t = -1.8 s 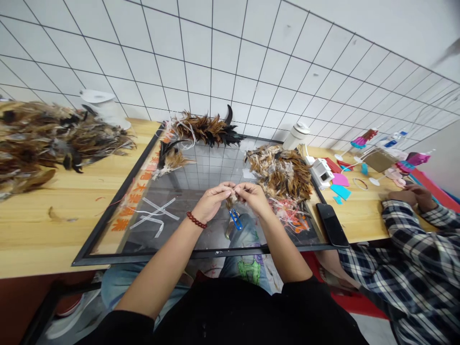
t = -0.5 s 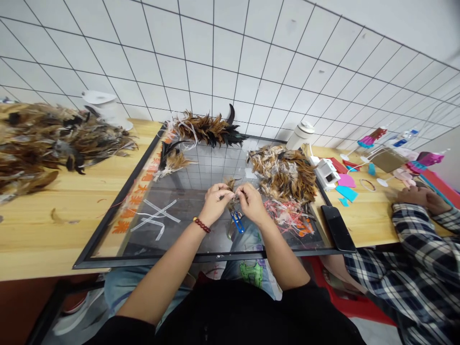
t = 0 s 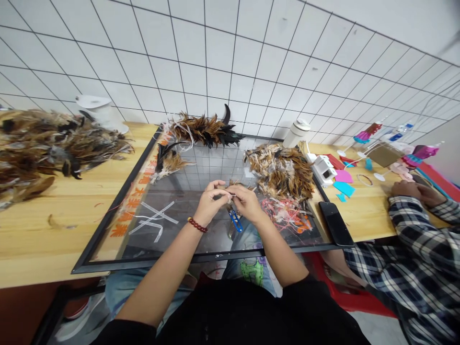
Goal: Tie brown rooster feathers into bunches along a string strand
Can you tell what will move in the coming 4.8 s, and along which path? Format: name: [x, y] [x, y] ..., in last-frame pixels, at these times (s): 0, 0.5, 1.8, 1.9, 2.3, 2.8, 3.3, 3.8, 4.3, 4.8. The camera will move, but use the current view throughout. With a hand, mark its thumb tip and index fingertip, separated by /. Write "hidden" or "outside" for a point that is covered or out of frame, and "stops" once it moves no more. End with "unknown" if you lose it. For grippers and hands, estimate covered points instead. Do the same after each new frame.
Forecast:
small brown feather bunch: [231, 191] [231, 191] [234, 191] [233, 193] [225, 178] [204, 164] [172, 160] [177, 164] stops
brown feather bunch with white quills: hidden hidden hidden hidden hidden hidden [230, 204] [238, 198] [232, 203] [234, 188]
left hand: [230, 196]/[231, 196] [224, 194]/[227, 194] [226, 188]/[230, 198] [226, 186]/[232, 199] [228, 191]/[227, 194] [202, 179]/[202, 180] [175, 175]/[166, 176] [226, 184]/[226, 186] [224, 184]/[224, 186] [229, 186]/[228, 187]
right hand: [235, 196]/[224, 191] [233, 197]/[226, 195] [240, 185]/[238, 187] [238, 187]/[236, 188] [233, 193]/[230, 194] [231, 194]/[229, 194] [234, 192]/[232, 192] [252, 183]/[249, 183] [236, 196]/[234, 197] [242, 187]/[238, 185]

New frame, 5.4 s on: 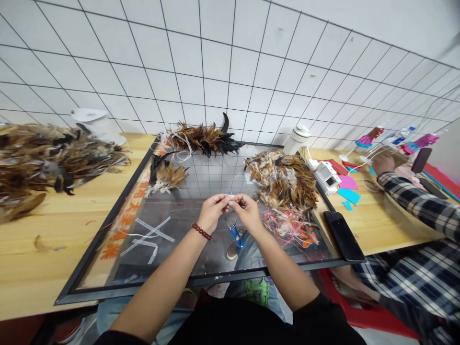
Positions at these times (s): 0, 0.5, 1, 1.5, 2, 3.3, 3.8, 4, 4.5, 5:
brown feather bunch with white quills: [230, 203] [229, 208] [231, 207] [219, 205] [224, 205] [223, 206] [226, 207] [230, 209] stops
left hand: [232, 199]/[230, 199] [235, 199]/[231, 205] [233, 200]/[235, 200] [222, 192]/[221, 194] [229, 196]/[228, 196] [227, 194]/[224, 196] [230, 195]/[227, 198] [234, 198]/[231, 199] [231, 197]/[230, 197] [236, 200]/[234, 203]
right hand: [231, 201]/[232, 201] [235, 199]/[233, 196] [237, 200]/[236, 202] [249, 203]/[245, 201] [238, 201]/[237, 204] [249, 198]/[249, 198] [245, 204]/[244, 205] [234, 200]/[239, 199] [235, 201]/[241, 198] [237, 201]/[235, 198]

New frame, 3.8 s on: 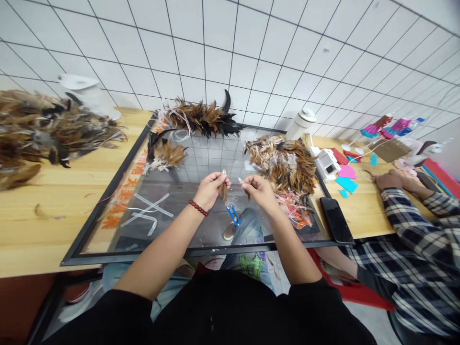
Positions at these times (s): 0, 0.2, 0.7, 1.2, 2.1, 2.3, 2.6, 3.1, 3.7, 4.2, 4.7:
brown feather bunch with white quills: [224, 187] [227, 189] [225, 188] [228, 189] [228, 191] [228, 191] [229, 191] [231, 192] [233, 192] [224, 189] [222, 188]
loose brown feather tuft: hidden hidden hidden hidden hidden hidden hidden hidden hidden [265, 183] [246, 178]
left hand: [229, 175]/[226, 179] [232, 178]/[229, 179] [229, 177]/[229, 178] [234, 179]/[232, 184] [234, 178]/[230, 183] [234, 177]/[230, 182] [235, 179]/[231, 183] [239, 183]/[235, 188] [240, 186]/[239, 187] [232, 178]/[230, 181] [228, 175]/[227, 177]
right hand: [242, 185]/[242, 186] [232, 180]/[237, 179] [233, 182]/[240, 179] [235, 181]/[233, 179] [234, 185]/[235, 187] [236, 184]/[237, 186] [234, 183]/[234, 186] [238, 182]/[236, 180] [238, 182]/[237, 184] [271, 180]/[269, 181] [251, 178]/[251, 177]

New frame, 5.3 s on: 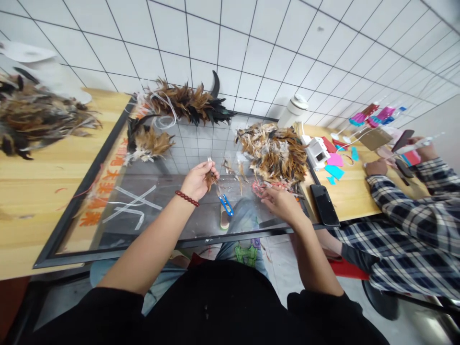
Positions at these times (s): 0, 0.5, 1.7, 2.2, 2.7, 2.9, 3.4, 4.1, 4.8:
brown feather bunch with white quills: [211, 174] [211, 176] [233, 191] [233, 194] [232, 188] [228, 184] [223, 182] [225, 188] [211, 171]
left hand: [213, 163]/[213, 164] [216, 164]/[215, 166] [242, 187]/[239, 191] [242, 191]/[240, 196] [241, 181]/[240, 181] [237, 176]/[235, 177] [231, 171]/[228, 170] [236, 181]/[233, 186] [216, 161]/[215, 167]
right hand: [264, 200]/[264, 199] [256, 187]/[255, 189] [263, 183]/[262, 178] unknown

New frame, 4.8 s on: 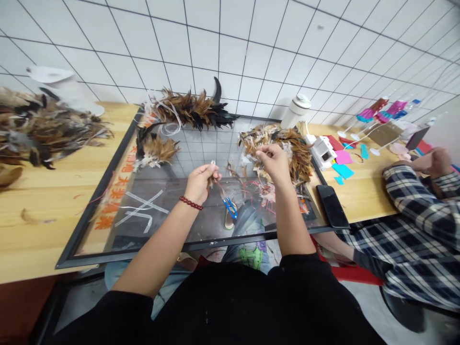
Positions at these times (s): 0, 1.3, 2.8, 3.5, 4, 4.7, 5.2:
brown feather bunch with white quills: [213, 176] [212, 179] [218, 179] [211, 180] [217, 183] [216, 183] [221, 183]
left hand: [218, 166]/[218, 171] [216, 164]/[215, 169] [221, 169]/[221, 168] [211, 163]/[212, 168] [221, 168]/[221, 173] [220, 168]/[218, 172] [226, 171]/[228, 171]
right hand: [252, 157]/[250, 156] [237, 172]/[232, 166] [221, 173]/[219, 175] [245, 177]/[247, 179] [241, 166]/[240, 167] [226, 181]/[223, 182] [226, 178]/[228, 181]

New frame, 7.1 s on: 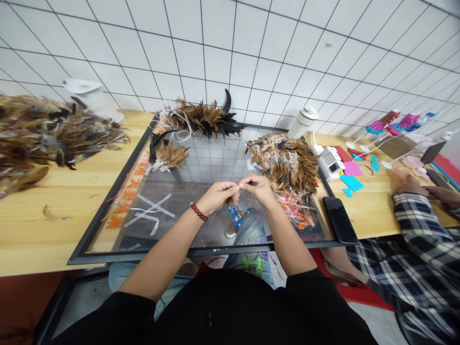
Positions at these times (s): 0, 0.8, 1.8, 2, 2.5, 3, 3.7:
brown feather bunch with white quills: [234, 195] [218, 181] [216, 184] [217, 184] [223, 188] [226, 189] [229, 190]
left hand: [242, 188]/[238, 196] [222, 170]/[221, 174] [222, 171]/[222, 174] [222, 171]/[221, 175] [230, 175]/[230, 178] [232, 177]/[231, 179] [237, 181]/[235, 187]
right hand: [238, 186]/[239, 186] [254, 176]/[251, 171] [254, 184]/[249, 184] [255, 194]/[249, 196] [238, 181]/[239, 185] [230, 187]/[228, 188] [239, 178]/[236, 180]

